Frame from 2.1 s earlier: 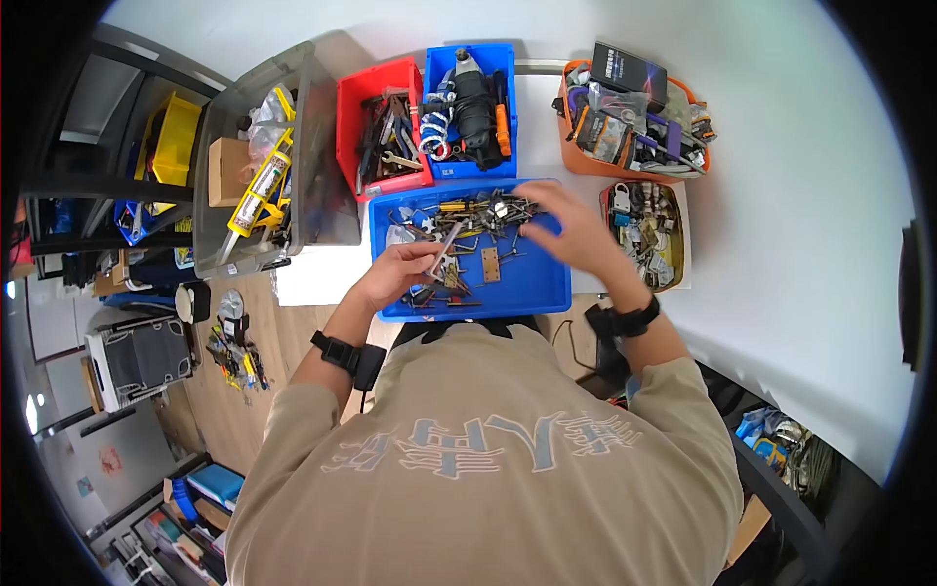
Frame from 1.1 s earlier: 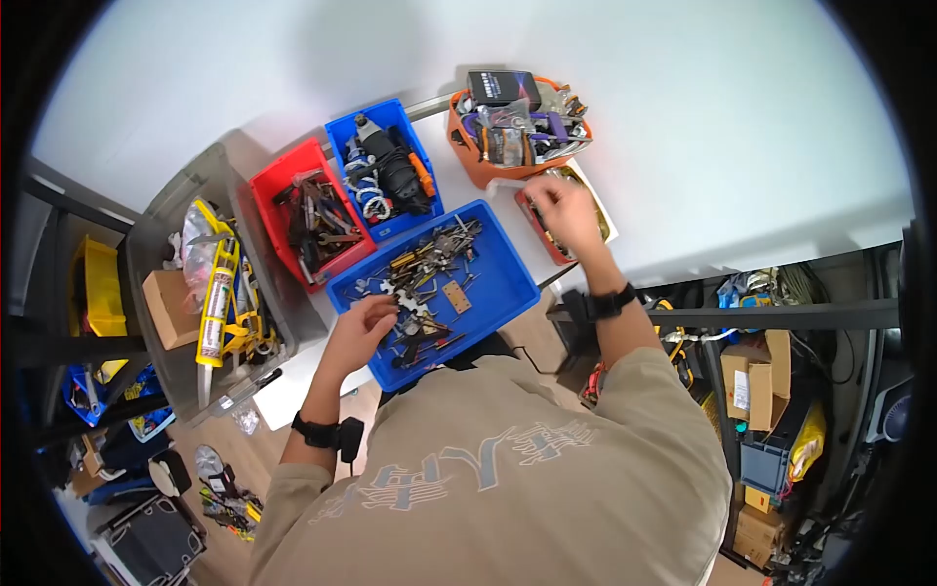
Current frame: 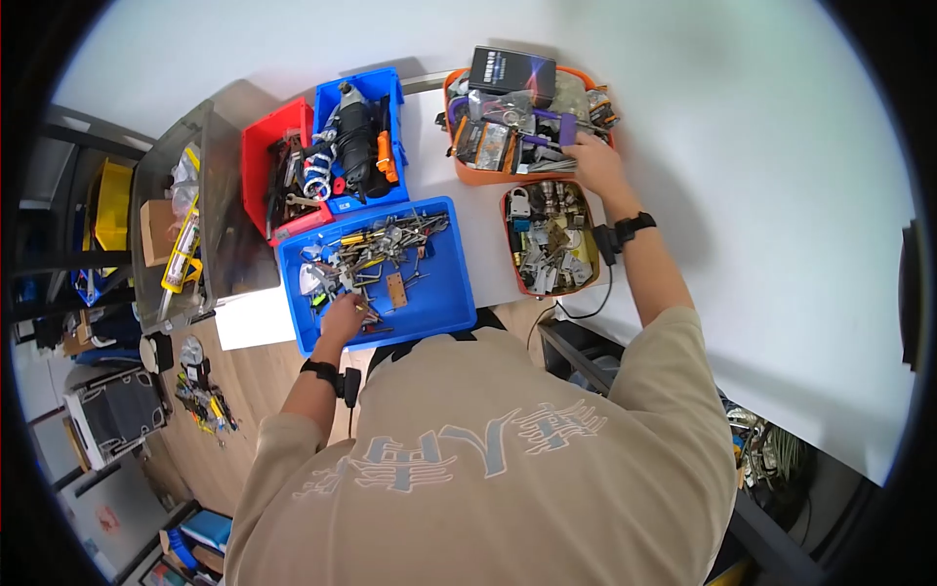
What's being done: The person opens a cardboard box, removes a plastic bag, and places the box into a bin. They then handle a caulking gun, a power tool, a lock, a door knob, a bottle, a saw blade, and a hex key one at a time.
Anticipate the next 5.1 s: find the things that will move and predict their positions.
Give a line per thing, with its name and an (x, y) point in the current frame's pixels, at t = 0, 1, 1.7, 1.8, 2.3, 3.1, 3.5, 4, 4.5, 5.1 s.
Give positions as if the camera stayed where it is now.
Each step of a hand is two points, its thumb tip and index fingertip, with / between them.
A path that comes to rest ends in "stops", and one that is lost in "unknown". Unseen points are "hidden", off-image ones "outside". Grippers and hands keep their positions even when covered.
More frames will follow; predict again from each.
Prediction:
flat brass hinge plate: (397, 290) hidden (460, 258) (513, 240) (529, 267) hidden hidden hidden hidden hidden
left hand: (368, 312)/(362, 304) (389, 290)/(384, 283) (418, 269)/(419, 258) (409, 279)/(407, 266) (400, 291)/(399, 283) (396, 304)/(394, 293) (404, 296)/(397, 286) (399, 293)/(393, 284) (422, 294)/(419, 288) (311, 285)/(314, 272)
right hand: (581, 157)/(570, 153) (544, 221)/(542, 199) (491, 262)/(490, 253) (535, 254)/(538, 246) (535, 282)/(542, 279) (538, 285)/(545, 286) (545, 292)/(549, 292) (547, 322)/(551, 320) (449, 300)/(449, 282) (332, 313)/(334, 313)

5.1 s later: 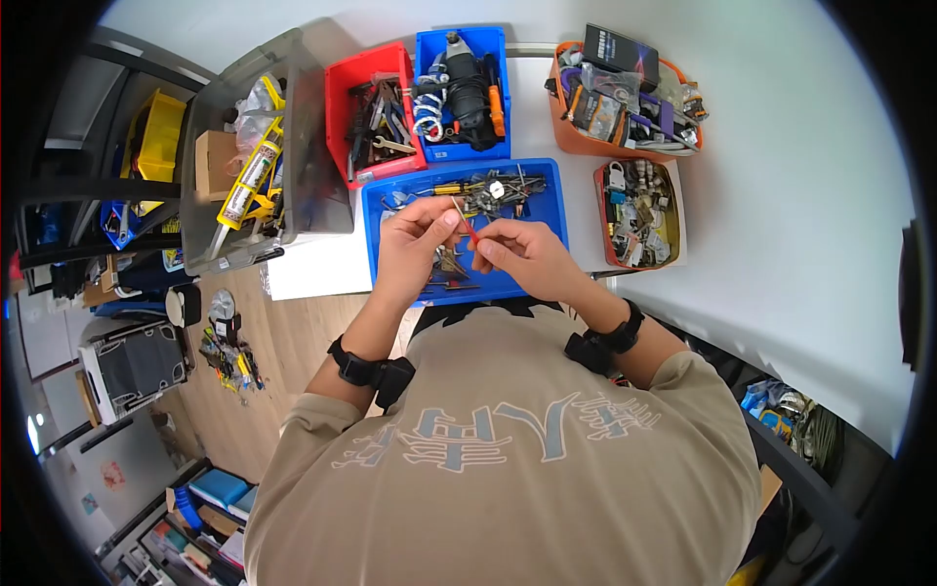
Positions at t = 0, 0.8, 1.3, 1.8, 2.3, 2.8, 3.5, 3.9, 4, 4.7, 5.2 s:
small red-handled screwdriver: (466, 223) (348, 139) hidden hidden hidden hidden hidden hidden hidden hidden hidden
silver open-end wrench: hidden (355, 229) (355, 229) (377, 223) (302, 215) (355, 154) (352, 108) stops
small clear plastic bag: (393, 227) (393, 227) (393, 227) (393, 227) (393, 227) (393, 227) (393, 227) (387, 227) (386, 228) (338, 202) (298, 215)
left hand: (455, 215)/(456, 202) (293, 222)/(291, 220) (259, 197)/(260, 199) (262, 199)/(263, 201) (280, 216)/(280, 207) (255, 192)/(258, 196) (257, 194)/(256, 201) (260, 195)/(259, 202) (260, 195)/(259, 202) (255, 200)/(255, 201) (285, 215)/(283, 198)
right hand: (480, 247)/(474, 250) (344, 140)/(353, 140) (426, 230)/(428, 217) (421, 239)/(418, 227) (342, 234)/(343, 231) (354, 169)/(359, 166) (394, 223)/(390, 214) (398, 246)/(394, 226) (391, 249)/(392, 226) (342, 187)/(355, 180) (293, 220)/(304, 198)

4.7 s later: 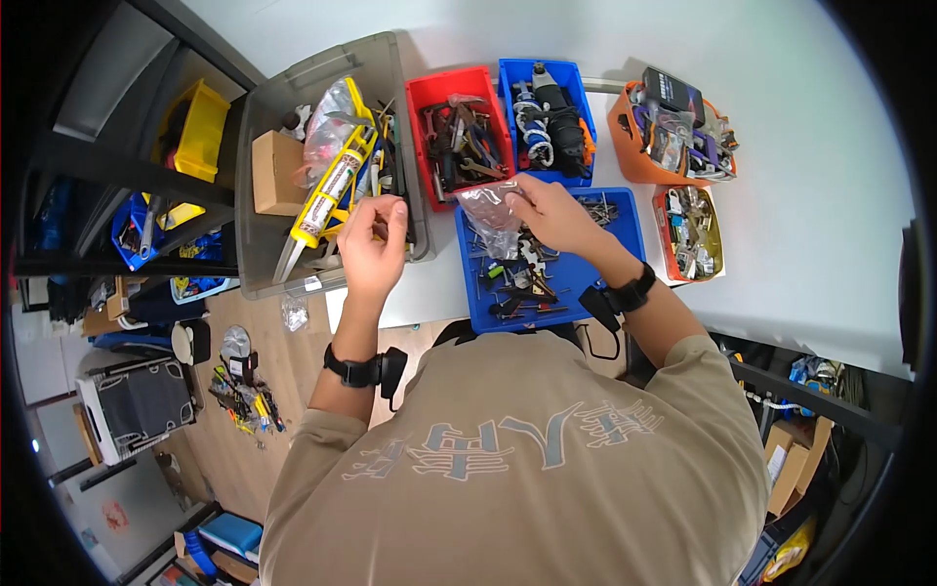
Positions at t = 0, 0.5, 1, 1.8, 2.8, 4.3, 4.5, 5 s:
small clear plastic bag: (492, 215) (488, 222) (600, 94) (574, 97) (576, 89) stops
small yellow and black tool: (538, 213) (538, 213) (538, 213) (538, 213) (542, 205) (579, 114) hidden hidden
left hand: (396, 204)/(390, 206) (467, 220)/(460, 202) (375, 205)/(370, 208) (378, 202)/(371, 211) (370, 205)/(366, 207) (531, 260)/(517, 251) (526, 276)/(513, 268) (534, 260)/(507, 242)
right hand: (508, 199)/(511, 195) (499, 225)/(497, 203) (601, 102)/(610, 101) (575, 103)/(575, 82) (539, 215)/(540, 199) (594, 126)/(584, 112) (627, 153)/(617, 141) (684, 219)/(676, 209)

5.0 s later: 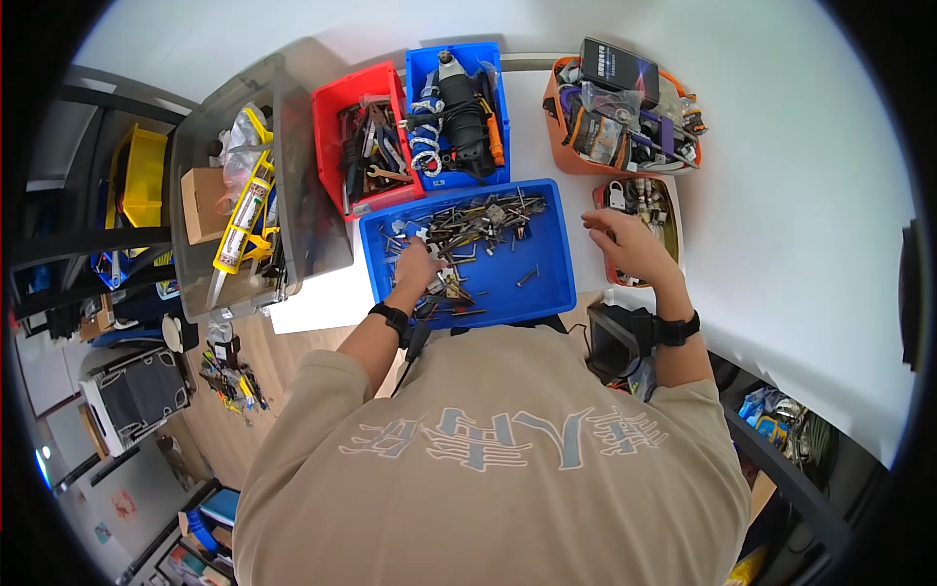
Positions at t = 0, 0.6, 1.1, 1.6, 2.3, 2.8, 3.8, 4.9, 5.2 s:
flat notched multi-size wrench: (430, 246) (427, 259) (433, 257) (424, 252) (394, 247) (375, 151) hidden hidden hidden
small flat silver spanner: (400, 229) (400, 229) (400, 229) (400, 229) (400, 229) (400, 229) (381, 219) hidden hidden
left hand: (445, 266)/(418, 247) (431, 247)/(415, 235) (417, 237)/(415, 241) (415, 242)/(410, 242) (369, 233)/(372, 225) (283, 248)/(274, 243) (256, 264)/(253, 262) (247, 256)/(239, 248) (242, 259)/(241, 261)
right hand: (594, 234)/(587, 219) (573, 259)/(567, 240) (554, 267)/(547, 248) (536, 273)/(530, 255) (432, 280)/(429, 281) (386, 173)/(390, 167) (378, 222)/(378, 209) (400, 285)/(404, 267) (418, 289)/(412, 265)

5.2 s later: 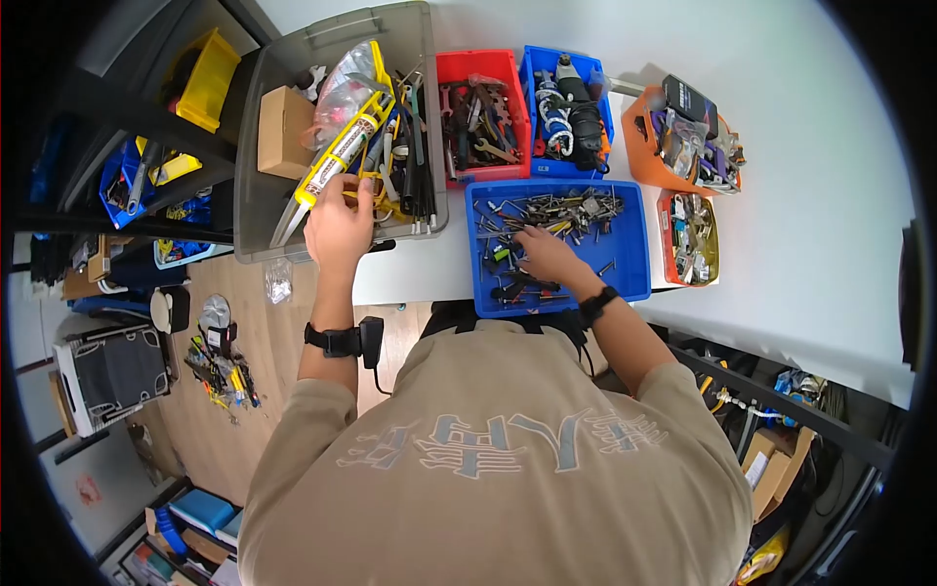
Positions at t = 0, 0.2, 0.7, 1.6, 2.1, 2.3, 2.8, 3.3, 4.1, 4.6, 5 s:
long gray rod with green and black end: (501, 253) (501, 253) (525, 243) (600, 213) (604, 215) (600, 219) (546, 216) (316, 143) (421, 118) hidden hidden
slim flat steel blade tool: hidden hidden hidden (658, 164) (734, 159) (730, 163) (724, 175) (735, 185) (718, 229) (625, 204) (563, 163)
left hand: (369, 181)/(357, 188) (362, 182)/(351, 187) (360, 181)/(351, 188) (364, 185)/(356, 190) (471, 288)/(479, 246) (468, 292)/(477, 253) (404, 243)/(417, 226) (219, 237)/(218, 217) (409, 159)/(405, 149) (559, 258)/(562, 243) (525, 228)/(523, 224)
right hand: (521, 264)/(518, 240) (511, 263)/(498, 235) (513, 251)/(503, 244) (637, 178)/(632, 169) (730, 170)/(719, 149) (724, 173)/(714, 155) (726, 181)/(714, 162) (745, 192)/(735, 174) (726, 231)/(720, 213) (627, 211)/(618, 186) (558, 202)/(544, 189)

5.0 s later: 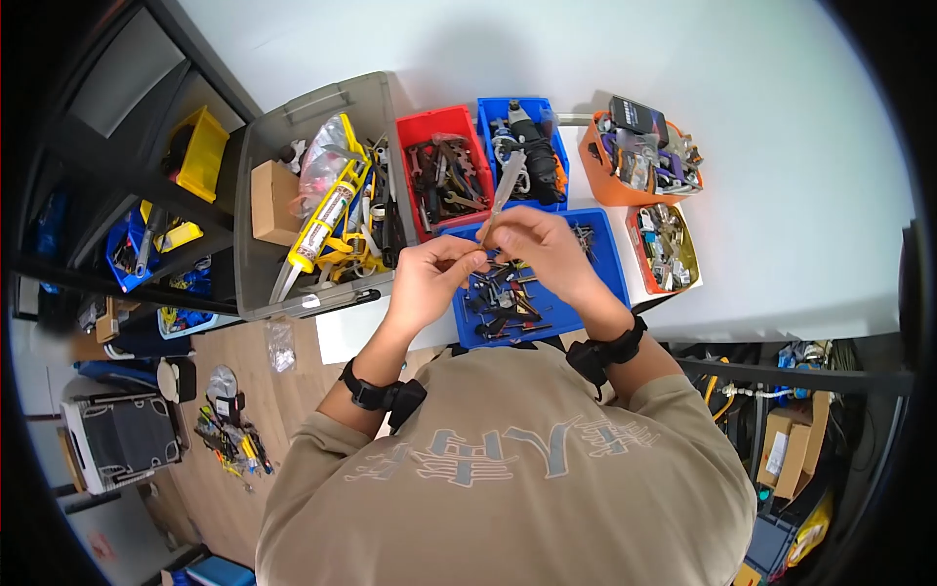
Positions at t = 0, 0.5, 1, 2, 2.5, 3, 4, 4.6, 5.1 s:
slim flat steel blade tool: (502, 193) (447, 184) hidden hidden hidden hidden hidden hidden hidden
silver hex key: hidden hidden hidden hidden hidden hidden (518, 249) (551, 258) (598, 230)
short metal bit: hidden hidden hidden hidden hidden hidden (496, 240) (533, 263) (505, 205)
left hand: (479, 255)/(479, 253) (354, 246)/(349, 254) (352, 245)/(347, 251) (354, 244)/(349, 252) (358, 243)/(353, 251) (358, 244)/(353, 252) (508, 253)/(496, 222) (530, 242)/(535, 235) (494, 185)/(496, 182)
right hand: (502, 227)/(490, 220) (445, 204)/(447, 213) (487, 239)/(490, 235) (493, 263)/(488, 256) (492, 267)/(488, 262) (494, 269)/(491, 265) (534, 223)/(487, 237) (575, 227)/(521, 238) (614, 204)/(573, 214)

